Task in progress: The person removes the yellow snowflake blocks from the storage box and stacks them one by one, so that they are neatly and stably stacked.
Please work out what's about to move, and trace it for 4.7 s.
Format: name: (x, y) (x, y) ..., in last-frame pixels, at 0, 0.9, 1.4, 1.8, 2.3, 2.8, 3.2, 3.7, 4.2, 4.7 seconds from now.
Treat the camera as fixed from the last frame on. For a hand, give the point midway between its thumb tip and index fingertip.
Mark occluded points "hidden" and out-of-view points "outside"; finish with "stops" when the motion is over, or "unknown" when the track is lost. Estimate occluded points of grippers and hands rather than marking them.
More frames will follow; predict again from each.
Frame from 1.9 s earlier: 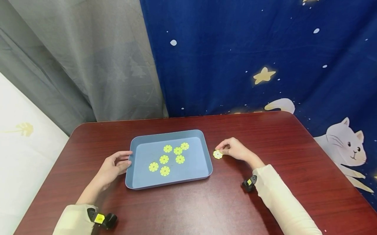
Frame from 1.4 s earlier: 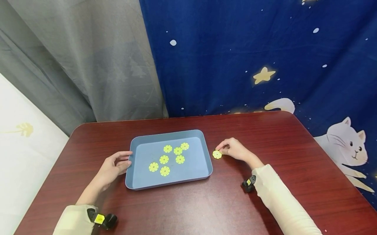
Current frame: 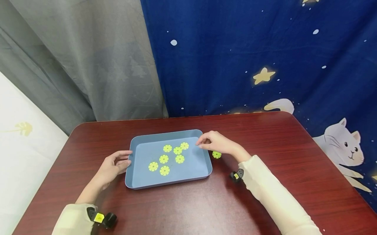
right hand: (194, 146) (173, 147) (169, 147) (170, 150) (172, 151) (173, 151) (173, 152) (174, 151) (175, 147) (177, 143)

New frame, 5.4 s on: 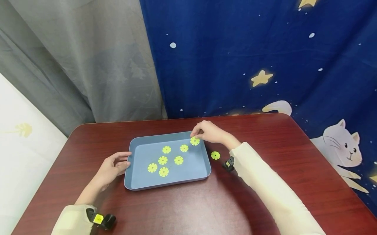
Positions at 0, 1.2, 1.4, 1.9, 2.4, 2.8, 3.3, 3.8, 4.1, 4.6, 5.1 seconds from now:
yellow snowflake block: (195, 141) (217, 149) (217, 152) (216, 154) stops
right hand: (190, 138) (214, 147) (214, 148) (215, 152) (215, 153) (215, 153) (215, 151) (207, 148) (200, 148) (185, 149) (174, 151)

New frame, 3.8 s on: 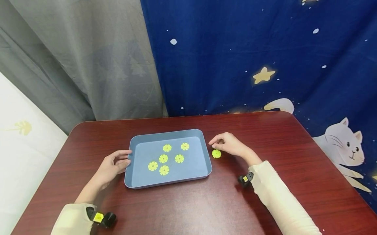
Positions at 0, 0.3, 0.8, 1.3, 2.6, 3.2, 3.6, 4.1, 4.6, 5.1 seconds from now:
right hand: (208, 146) (200, 146) (185, 147) (174, 149) (173, 158) (175, 158) stops

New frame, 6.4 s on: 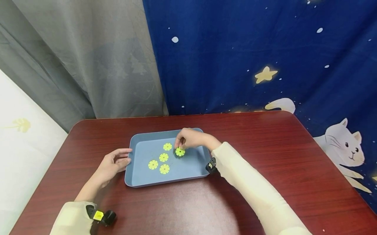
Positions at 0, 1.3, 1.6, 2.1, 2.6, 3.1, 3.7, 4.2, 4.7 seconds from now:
yellow snowflake block: (180, 151) (199, 146) (203, 145) (212, 143) (218, 147) (219, 151) stops
right hand: (176, 149) (194, 144) (198, 142) (208, 141) (215, 144) (216, 147) stops

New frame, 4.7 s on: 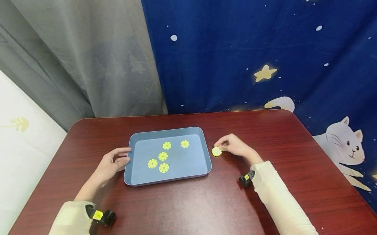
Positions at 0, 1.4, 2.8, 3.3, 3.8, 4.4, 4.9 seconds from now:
right hand: (215, 148) (211, 143) (186, 143) (180, 141) stops

